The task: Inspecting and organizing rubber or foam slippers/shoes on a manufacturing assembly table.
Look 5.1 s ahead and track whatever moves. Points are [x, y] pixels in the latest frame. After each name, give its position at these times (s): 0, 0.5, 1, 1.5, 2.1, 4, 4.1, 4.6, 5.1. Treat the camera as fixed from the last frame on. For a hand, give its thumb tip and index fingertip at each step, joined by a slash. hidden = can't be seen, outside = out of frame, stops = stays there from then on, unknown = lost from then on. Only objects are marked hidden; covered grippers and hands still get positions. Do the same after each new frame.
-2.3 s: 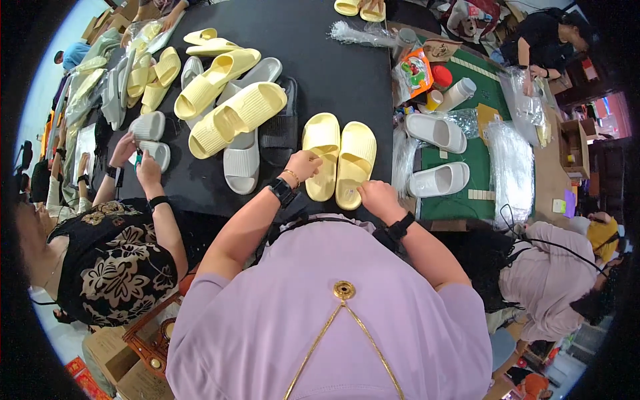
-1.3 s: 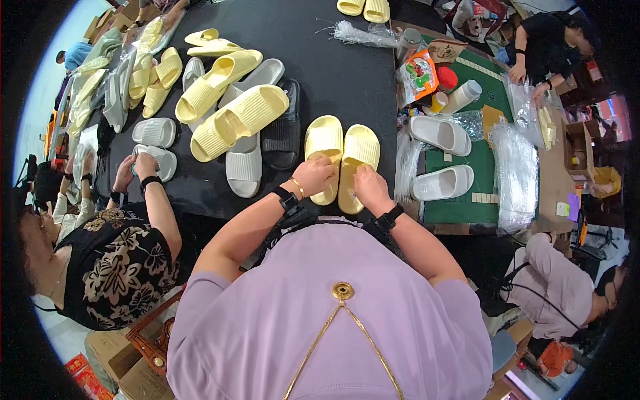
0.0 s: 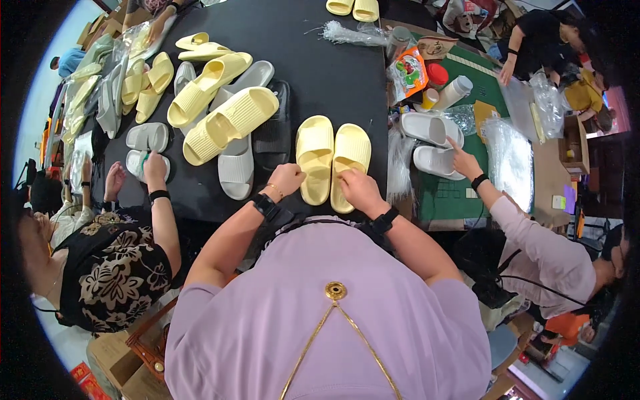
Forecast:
yellow foam slipper: [315, 158] [315, 158] [315, 158] [311, 157] [314, 156] [319, 195] stops
thin clear plastic tie: [323, 175] [321, 182] [309, 152] hidden hidden hidden hidden hidden [338, 130]
left hand: [303, 173]/[300, 175] [319, 172]/[315, 181] [302, 136]/[299, 138] [315, 130]/[308, 130] [309, 129]/[305, 131] [338, 135]/[336, 134] [337, 135]/[333, 132] [341, 134]/[336, 136] [333, 137]/[332, 135]
right hand: [345, 181]/[345, 178] [322, 188]/[326, 187] [316, 163]/[321, 167] [315, 163]/[313, 163] [310, 161]/[310, 162] [369, 128]/[369, 129] [365, 124]/[366, 125] [360, 124]/[357, 117] [352, 138]/[350, 136]

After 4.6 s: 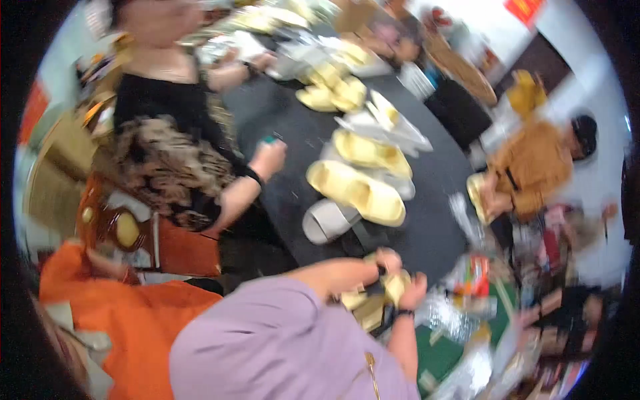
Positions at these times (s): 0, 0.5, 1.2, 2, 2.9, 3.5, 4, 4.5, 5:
thin clear plastic tie: hidden [402, 269] [398, 280] [395, 281] [388, 291] [397, 281] [395, 284] [392, 282] [391, 280]
left hand: [394, 271]/[389, 268] [397, 270]/[396, 268] [394, 279]/[393, 278] [392, 279]/[391, 278] [386, 288]/[386, 286] [395, 281]/[393, 278] [392, 282]/[390, 280] stops
right hand: [413, 278]/[416, 273] [403, 281]/[402, 279] [401, 286]/[400, 283] [398, 285]/[396, 282] [393, 292]/[392, 289] [399, 284]/[398, 283] [397, 287]/[397, 285] [394, 284]/[393, 283] [390, 284]/[389, 283]

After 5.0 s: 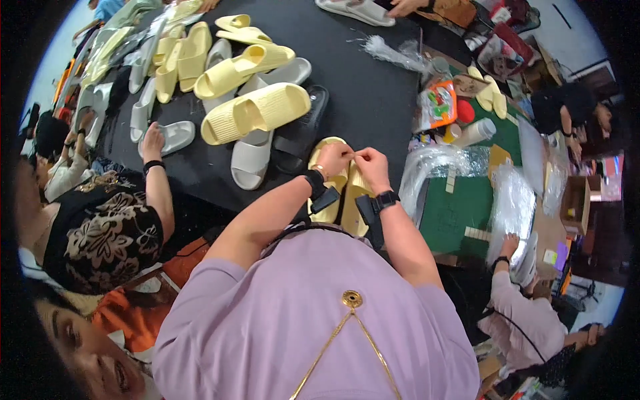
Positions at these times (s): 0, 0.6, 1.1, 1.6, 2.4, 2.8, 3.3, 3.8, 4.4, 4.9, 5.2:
yellow foam slipper: [328, 185] [323, 180] [408, 186] [454, 182] stops
yellow foam slipper: [356, 195] [360, 187] [439, 198] [451, 210] stops
yellow foam slipper: [238, 120] [238, 120] [244, 109] [353, 192] [376, 163] [379, 168] [351, 172] [357, 154] [342, 162] [336, 164] [339, 174]
yellow foam slipper: [275, 105] [270, 108] [286, 107] [352, 150] [404, 138] [430, 139] [437, 161] [396, 170] [372, 180] [373, 185] [373, 185]
left hand: [352, 155]/[351, 154] [237, 126]/[209, 116] [233, 121]/[207, 104] [353, 162]/[355, 125] [349, 174]/[347, 166] [361, 168]/[360, 159] [325, 150]/[331, 139] [362, 138]/[358, 107] [327, 157]/[344, 142] [320, 163]/[328, 143] [331, 166]/[338, 150]
right hand: [357, 157]/[356, 156] [337, 192]/[348, 199] [420, 193]/[421, 205] [393, 172]/[397, 164] [410, 151]/[406, 154] [430, 155]/[426, 152] [439, 168]/[435, 165] [411, 172]/[415, 170] [387, 188]/[390, 179] [419, 190]/[422, 189] [424, 189]/[425, 193]

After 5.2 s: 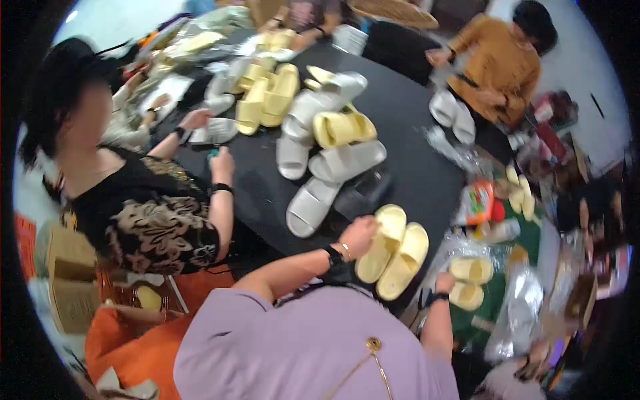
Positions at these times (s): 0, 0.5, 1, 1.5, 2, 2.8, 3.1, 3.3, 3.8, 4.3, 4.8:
thin clear plastic tie: hidden hidden hidden hidden [431, 253] [440, 259] [437, 259] [402, 207] [368, 209] [351, 204] [353, 282]
left hand: [366, 238]/[375, 225] [366, 237]/[375, 227] [375, 243]/[382, 232] [391, 250]/[395, 243] [420, 261]/[426, 256] [427, 275]/[427, 274] [431, 271]/[431, 268] [405, 231]/[406, 232] [377, 230]/[376, 232] [359, 221]/[359, 223] [357, 267]/[353, 270]
right hand: [440, 270]/[440, 274] [442, 261]/[443, 262] [468, 245]/[465, 247] [461, 252]/[459, 254] [431, 256]/[430, 259] [437, 250]/[434, 254] [447, 250]/[441, 253] [454, 261]/[450, 264] [402, 268]/[396, 263] [418, 276]/[409, 273] [393, 292]/[392, 289]

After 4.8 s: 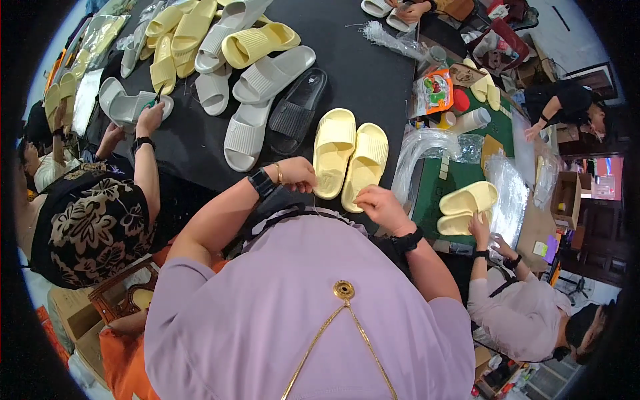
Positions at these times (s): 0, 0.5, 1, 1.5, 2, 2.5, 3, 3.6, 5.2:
thin clear plastic tie: [315, 199] [330, 163] [336, 167] [348, 173] [353, 155] [353, 153] [358, 127] [361, 114] [361, 134]
left hand: [316, 181]/[312, 185] [332, 156]/[326, 163] [330, 177]/[329, 168] [339, 171]/[333, 168] [340, 165]/[333, 163] [346, 152]/[341, 148] [332, 103]/[329, 105] [350, 114]/[350, 114] [353, 135]/[354, 133]
right hand: [363, 203]/[360, 200] [364, 180]/[361, 175] [365, 174]/[361, 162] [367, 179]/[363, 166] [375, 174]/[372, 163] [387, 137]/[390, 141] [387, 137]/[388, 140] [382, 129]/[383, 131] [369, 134]/[366, 137]

